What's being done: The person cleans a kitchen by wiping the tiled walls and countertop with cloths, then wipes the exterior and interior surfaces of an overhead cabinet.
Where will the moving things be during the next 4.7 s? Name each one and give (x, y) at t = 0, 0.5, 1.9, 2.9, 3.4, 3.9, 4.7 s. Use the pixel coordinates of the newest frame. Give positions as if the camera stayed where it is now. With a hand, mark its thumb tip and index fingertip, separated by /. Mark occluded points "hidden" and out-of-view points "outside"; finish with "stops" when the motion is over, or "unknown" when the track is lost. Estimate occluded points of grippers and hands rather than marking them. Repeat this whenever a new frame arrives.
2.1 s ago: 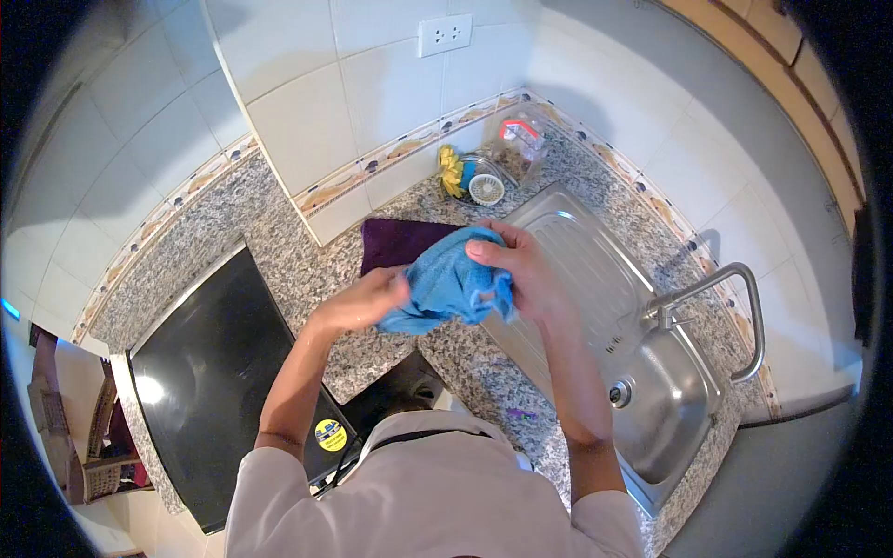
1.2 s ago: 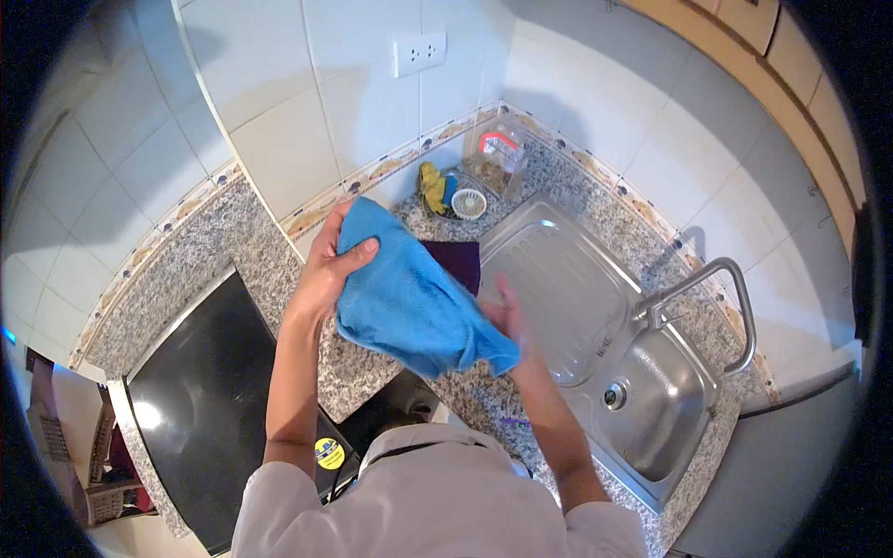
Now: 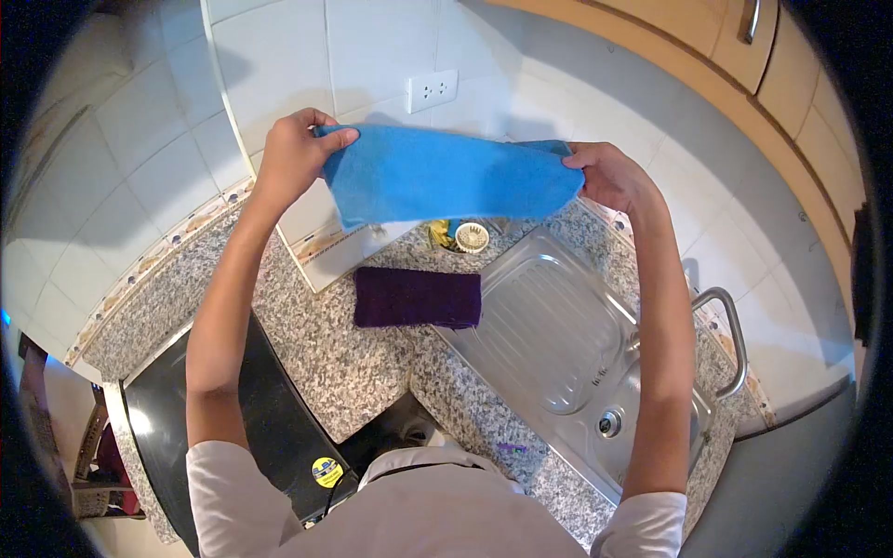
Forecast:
blue cloth: (449, 176) (401, 127) outside outside (246, 110) (202, 153) (186, 35)
dark purple cloth: (417, 299) (417, 299) (417, 299) (417, 299) (411, 299) (432, 247) outside
left hand: (353, 130)/(336, 128) (274, 110)/(266, 99) outside outside (215, 38)/(199, 18) (182, 123)/(188, 98) (186, 41)/(170, 33)
right hand: (564, 143)/(556, 150) (539, 73)/(531, 76) outside (416, 277)/(406, 250) (418, 280)/(423, 259) (425, 216)/(436, 205) outside

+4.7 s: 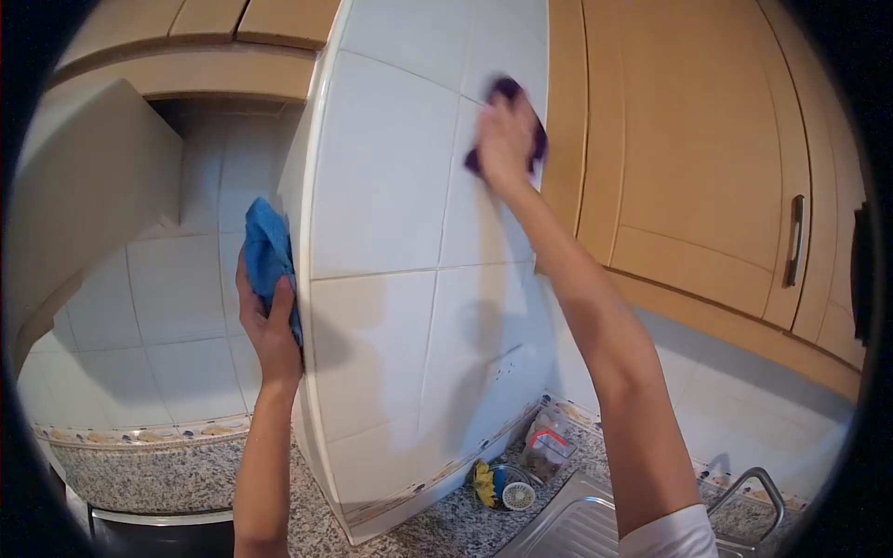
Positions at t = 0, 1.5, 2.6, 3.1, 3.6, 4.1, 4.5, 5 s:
blue cloth: (269, 258) (300, 254) (318, 416) (310, 436) (321, 479) (362, 541) stops
dark purple cloth: (508, 131) (504, 241) (452, 434) (420, 512) (438, 511) outside (490, 543) (485, 554)
left hand: (272, 273)/(247, 238) (318, 282)/(273, 243) (337, 442)/(309, 418) (337, 454)/(294, 436) (346, 494)/(309, 477) (369, 556)/(361, 535) (371, 556)/(365, 534) (376, 556)/(369, 533)
right hand: (478, 111)/(486, 100) (466, 256)/(468, 231) (410, 454)/(422, 439) (398, 528)/(417, 513) (429, 530)/(428, 519) outside (490, 542)/(478, 537) (487, 554)/(476, 549)

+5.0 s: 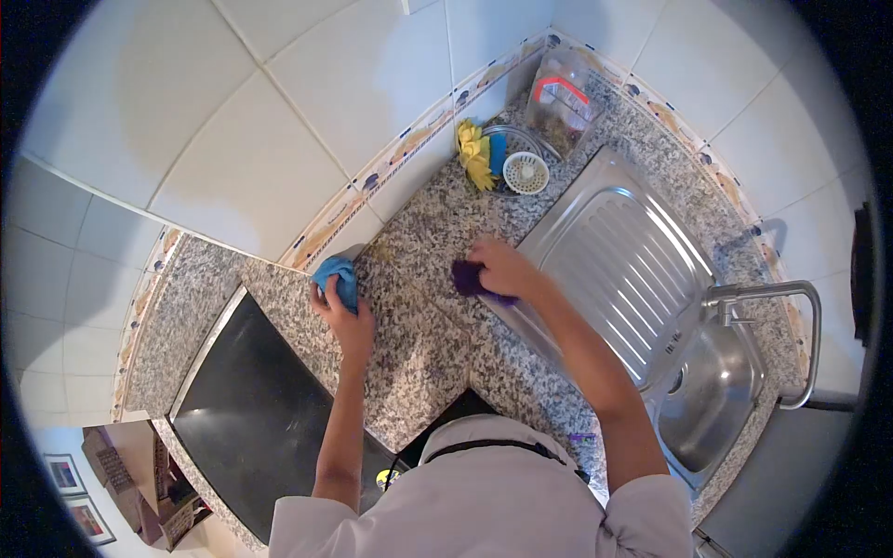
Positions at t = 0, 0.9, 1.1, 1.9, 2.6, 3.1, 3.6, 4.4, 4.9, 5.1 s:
blue cloth: (336, 280) (306, 327) (268, 273) (315, 300) (280, 257) (159, 186) (243, 252) (157, 234) hidden hidden
dark purple cloth: (477, 279) (637, 477) (657, 505) (602, 352) (308, 169) hidden hidden hidden (394, 313) (404, 340)
left hand: (354, 296)/(333, 270) (326, 330)/(300, 316) (301, 296)/(292, 280) (335, 308)/(334, 292) (282, 258)/(283, 243) (179, 179)/(157, 163) (274, 254)/(242, 243) (180, 246)/(138, 224) unknown
right hand: (488, 270)/(474, 262) (647, 489)/(651, 481) (654, 493)/(658, 483) (625, 340)/(606, 320) (307, 205)/(318, 149) unknown

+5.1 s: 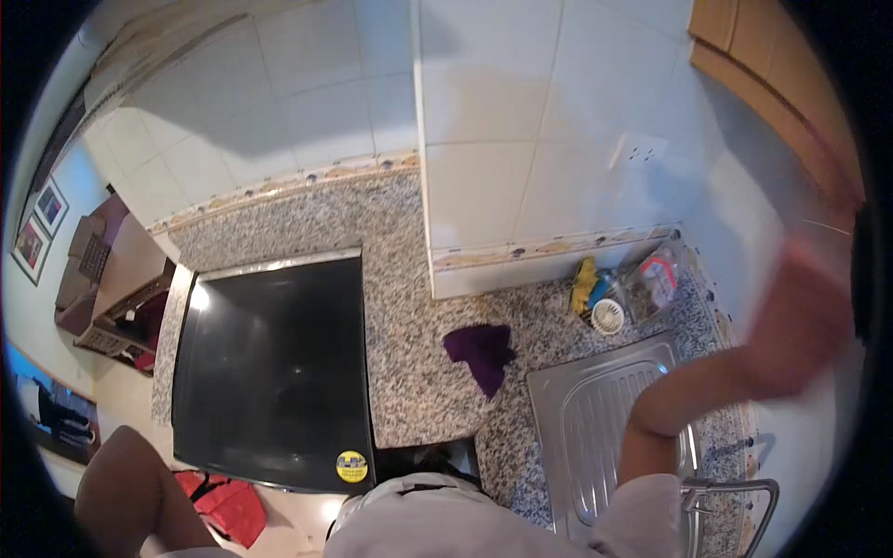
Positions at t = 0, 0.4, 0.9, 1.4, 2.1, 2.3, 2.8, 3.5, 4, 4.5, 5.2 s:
blue cloth: hidden hidden hidden hidden (480, 136) (457, 230) (428, 50) (377, 99) hidden hidden (442, 164)
dark purple cloth: (481, 354) (481, 354) (481, 354) (481, 354) (484, 237) (515, 269) (438, 289) (383, 316) hidden hidden (513, 410)

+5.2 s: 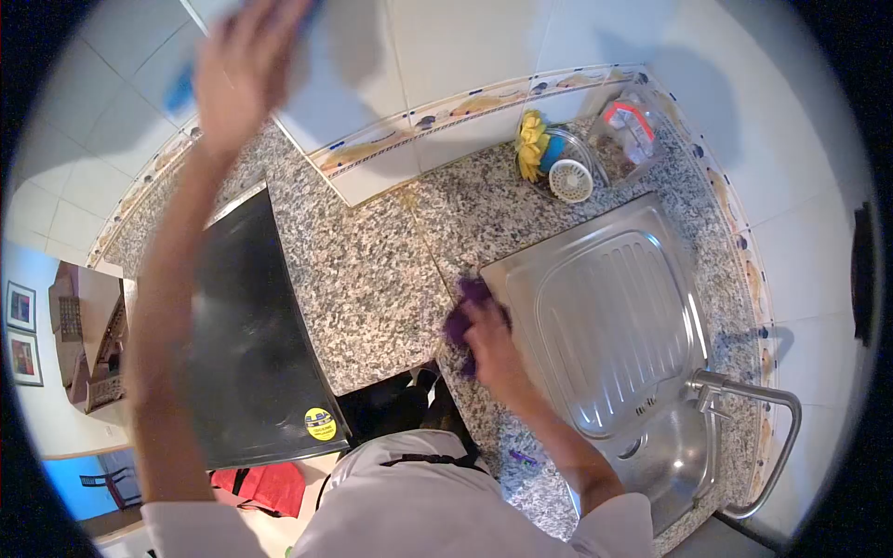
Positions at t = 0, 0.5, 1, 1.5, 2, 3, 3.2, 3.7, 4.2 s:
blue cloth: (237, 56) (396, 265) (392, 267) (392, 266) (391, 267) (324, 331) (369, 353) (387, 334) (386, 336)
dark purple cloth: (474, 318) (516, 228) (476, 203) (547, 213) (575, 211) (419, 329) (527, 213) (509, 181) (423, 216)
metal bowl with yellow gloves, sponge and strainer: (557, 160) (557, 160) (557, 160) (557, 160) (557, 156) (339, 264) stops
left hand: (280, 55)/outside (403, 291)/(407, 256) (402, 289)/(406, 255) (400, 288)/(403, 256) (400, 286)/(402, 256) (334, 339)/(324, 314) (390, 368)/(384, 339) (406, 354)/(407, 324) (406, 356)/(405, 325)
right hand: (466, 344)/(460, 333) (494, 248)/(494, 228) (456, 219)/(453, 207) (524, 192)/(535, 188) (535, 188)/(536, 193) (412, 298)/(428, 289) (522, 187)/(533, 185) (499, 185)/(494, 164) (435, 228)/(421, 217)

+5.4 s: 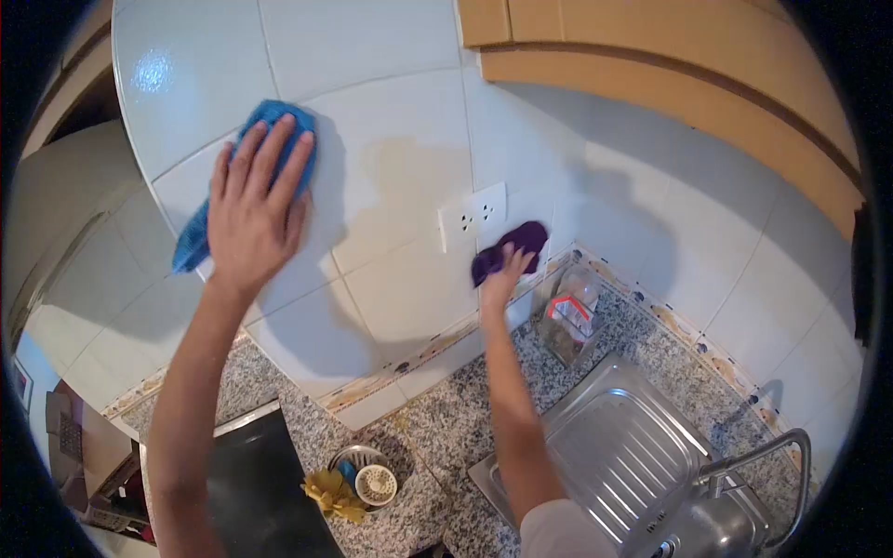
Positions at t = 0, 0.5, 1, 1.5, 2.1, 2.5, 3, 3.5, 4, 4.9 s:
blue cloth: (261, 167) (272, 205) (213, 195) (200, 199) (188, 204) (192, 214) (197, 213) (199, 219) (155, 139) outside
dark purple cloth: (509, 252) (440, 175) (432, 96) (353, 112) (190, 87) outside outside hidden outside outside
left hand: (293, 190)/(310, 134) (299, 229)/(310, 171) (233, 227)/(231, 165) (225, 230)/(206, 169) (218, 236)/(178, 186) (223, 240)/(186, 188) (224, 241)/(189, 188) (229, 246)/(194, 192) (173, 148)/(158, 97) unknown
right hand: (491, 260)/(513, 244) (400, 173)/(438, 159) (390, 88)/(423, 85) (316, 146)/(339, 117) (188, 130)/(194, 90) (163, 28)/outside outside unknown

